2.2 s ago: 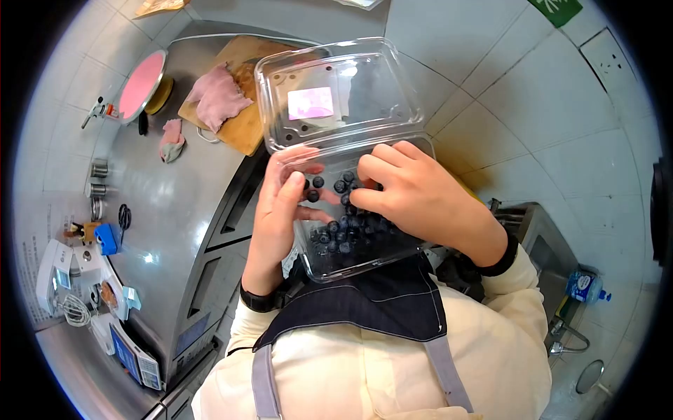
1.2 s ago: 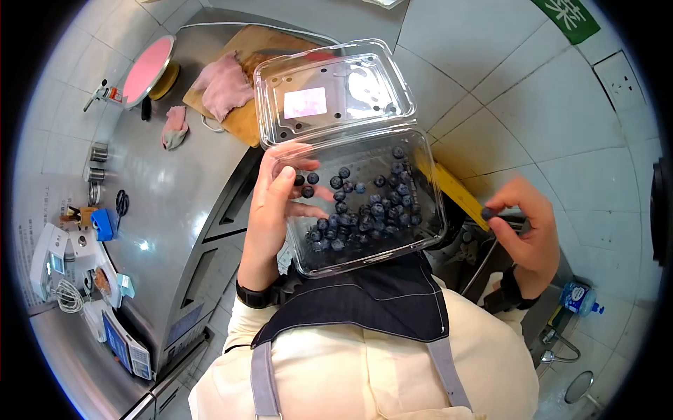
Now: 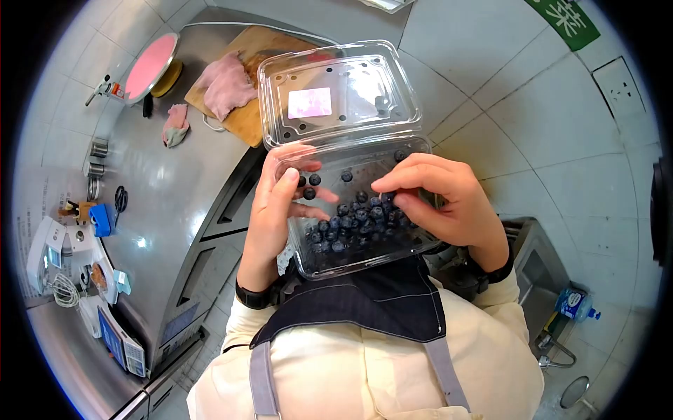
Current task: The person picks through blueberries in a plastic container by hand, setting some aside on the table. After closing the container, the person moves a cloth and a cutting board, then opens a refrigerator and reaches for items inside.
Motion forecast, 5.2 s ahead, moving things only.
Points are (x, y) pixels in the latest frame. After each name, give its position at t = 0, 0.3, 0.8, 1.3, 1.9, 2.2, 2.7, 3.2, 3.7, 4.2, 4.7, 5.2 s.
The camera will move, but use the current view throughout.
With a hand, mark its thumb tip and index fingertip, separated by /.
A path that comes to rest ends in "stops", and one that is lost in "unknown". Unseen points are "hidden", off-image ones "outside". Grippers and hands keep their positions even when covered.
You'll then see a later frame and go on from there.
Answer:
clear plastic clamshell container of blueberries: (350, 157) (357, 153) (354, 144) (352, 150) (347, 151) (340, 147) (337, 144) (351, 150) (329, 152) (344, 156) (342, 159) (341, 148)
blueberry: (388, 197) (416, 206) hidden hidden hidden hidden hidden hidden hidden hidden hidden hidden
left hand: (293, 164)/(306, 142) (297, 159)/(311, 138) (294, 146)/(310, 128) (302, 154)/(313, 136) (293, 151)/(307, 137) (287, 151)/(301, 134) (274, 148)/(291, 129) (291, 154)/(307, 135) (271, 164)/(287, 144) (288, 164)/(302, 144) (283, 165)/(300, 147) (275, 153)/(293, 134)
right hand: (401, 198)/(380, 181) (419, 213)/(410, 192) (491, 199)/(481, 185) (379, 203)/(383, 202) (366, 196)/(369, 194) (393, 195)/(397, 186) (489, 196)/(487, 180) (366, 225)/(372, 216) (391, 173)/(386, 161) (382, 175)/(371, 167) (415, 212)/(415, 202) (477, 208)/(479, 196)

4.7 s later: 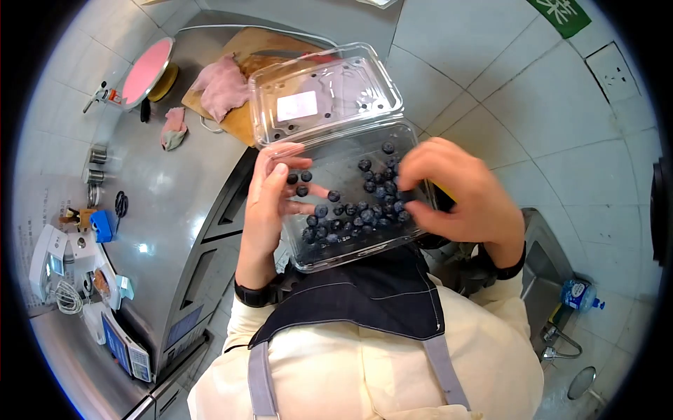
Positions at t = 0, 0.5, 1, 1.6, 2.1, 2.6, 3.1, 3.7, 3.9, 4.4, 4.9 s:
left hand: (281, 161)/(298, 142) (273, 148)/(290, 130) (290, 150)/(303, 135) (275, 157)/(293, 139) (293, 159)/(305, 139) (285, 157)/(298, 139) (268, 155)/(285, 134) (276, 153)/(292, 132) (273, 156)/(291, 134) (279, 156)/(297, 137) (280, 156)/(295, 137)
right hand: (414, 202)/(413, 192) (477, 199)/(478, 187) (406, 161)/(406, 150) (487, 214)/(485, 196) (402, 179)/(397, 174) (391, 161)/(386, 155) (472, 194)/(475, 180) (479, 187)/(480, 166) (481, 191)/(483, 175) (401, 202)/(390, 196) (373, 198)/(372, 191)

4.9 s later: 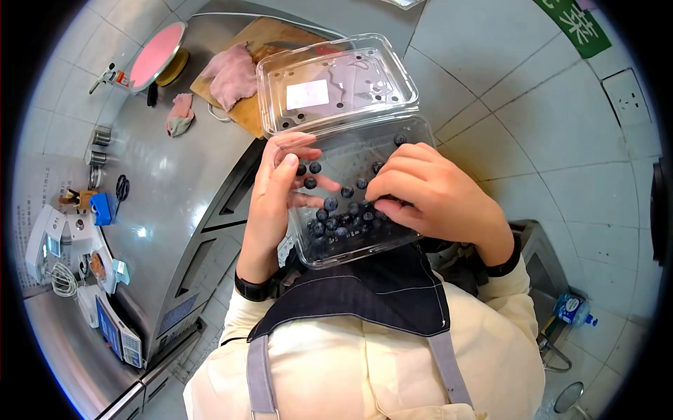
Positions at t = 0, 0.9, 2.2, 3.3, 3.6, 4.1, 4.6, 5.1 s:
clear plastic clamshell container of blueberries: (351, 146) (347, 141) (339, 138) (365, 138) (380, 142) (346, 135) (373, 138) (363, 136)
blueberry: (330, 204) (326, 200) (317, 197) (337, 195) (400, 197) (490, 203) hidden hidden
reddish blueberry: hidden hidden (358, 210) (378, 210) (374, 209) (368, 207) (384, 211) (377, 213)
left hand: (292, 151)/(307, 133) (284, 148)/(301, 131) (274, 143)/(294, 127) (298, 139)/(315, 121) (318, 138)/(334, 121) (282, 141)/(302, 123) (306, 132)/(326, 116) (295, 137)/(315, 120)
right hand: (383, 202)/(384, 195) (484, 197)/(480, 185) (473, 212)/(477, 194) (507, 200)/(511, 189) (366, 198)/(366, 191) (481, 213)/(490, 198) (486, 207)/(491, 188) (408, 254)/(425, 212)

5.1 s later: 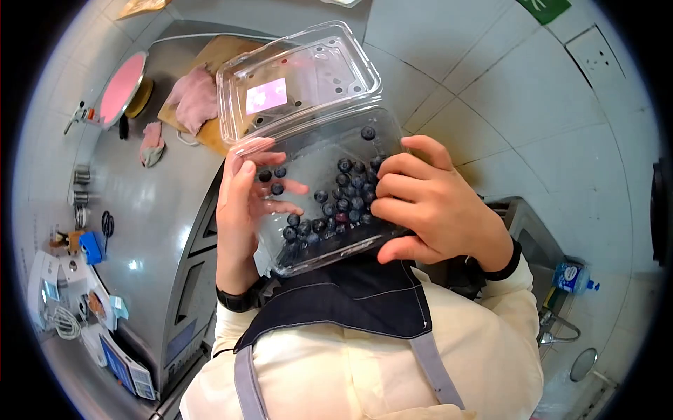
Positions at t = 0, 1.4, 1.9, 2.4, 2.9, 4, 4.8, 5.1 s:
clear plastic clamshell container of blueberries: (317, 144) (299, 151) (285, 153) (300, 140) (299, 144) (290, 153) (286, 159) (289, 153)
blueberry: hidden hidden hidden hidden hidden hidden (343, 203) (424, 190)
reddish blueberry: (342, 217) (328, 233) (317, 229) (325, 223) (325, 225) (320, 229) stops
left hand: (248, 156)/(269, 135) (228, 177)/(248, 147) (214, 181)/(234, 153) (215, 163)/(238, 138) (216, 170)/(239, 141) (216, 177)/(239, 149) (221, 182)/(241, 154) (216, 178)/(239, 149)
right hand: (376, 255)/(389, 209) (367, 167)/(358, 158) (396, 189)/(406, 171) (453, 216)/(454, 204) (464, 181)/(463, 162) (396, 203)/(403, 183) (353, 203)/(353, 194) (420, 189)/(405, 174)

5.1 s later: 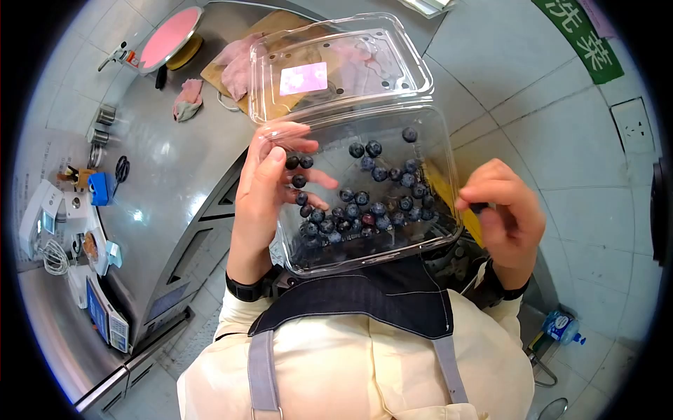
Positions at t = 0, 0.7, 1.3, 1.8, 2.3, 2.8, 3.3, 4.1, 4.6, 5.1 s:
clear plastic clamshell container of blueberries: (355, 140) (368, 137) (383, 149) (367, 157) (375, 150) (379, 149) (366, 144) (364, 146) (361, 153) (360, 154)
left hand: (276, 144)/(302, 123) (289, 136)/(311, 117) (324, 137)/(341, 122) (309, 149)/(328, 133) (307, 141)/(329, 127) (299, 143)/(322, 125) (284, 143)/(309, 123) (276, 147)/(299, 123) (286, 154)/(308, 133) (287, 156)/(309, 134)
right hand: (472, 205)/(466, 189) (482, 240)/(475, 225) (403, 213)/(408, 211) (396, 225)/(393, 216) (487, 243)/(486, 232) (528, 208)/(529, 200) (443, 212)/(441, 199) (451, 188)/(446, 167) (423, 194)/(416, 189) (418, 215)/(418, 205)

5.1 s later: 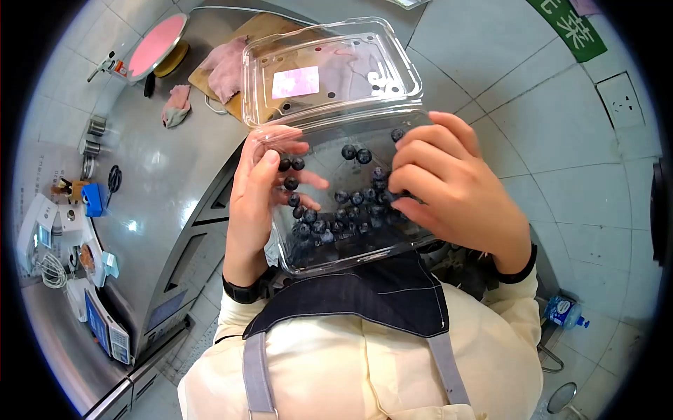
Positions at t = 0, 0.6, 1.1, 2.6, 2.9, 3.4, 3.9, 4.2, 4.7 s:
clear plastic clamshell container of blueberries: (345, 142) (360, 135) (353, 137) (341, 128) (338, 126) (354, 123) (345, 118) (353, 116) (359, 126)
left hand: (272, 147)/(293, 126) (277, 137)/(300, 116) (278, 137)/(300, 117) (242, 119)/(277, 106) (224, 111)/(276, 100) (266, 103)/(304, 99) (258, 103)/(298, 96) (261, 100)/(303, 92) (256, 114)/(299, 102)
right hand: (408, 200)/(406, 189) (490, 194)/(492, 173) (447, 212)/(449, 196) (541, 193)/(552, 177) (545, 195)/(558, 177) (357, 172)/(368, 165) (506, 195)/(512, 179) (469, 208)/(468, 193) (531, 181)/(533, 168)

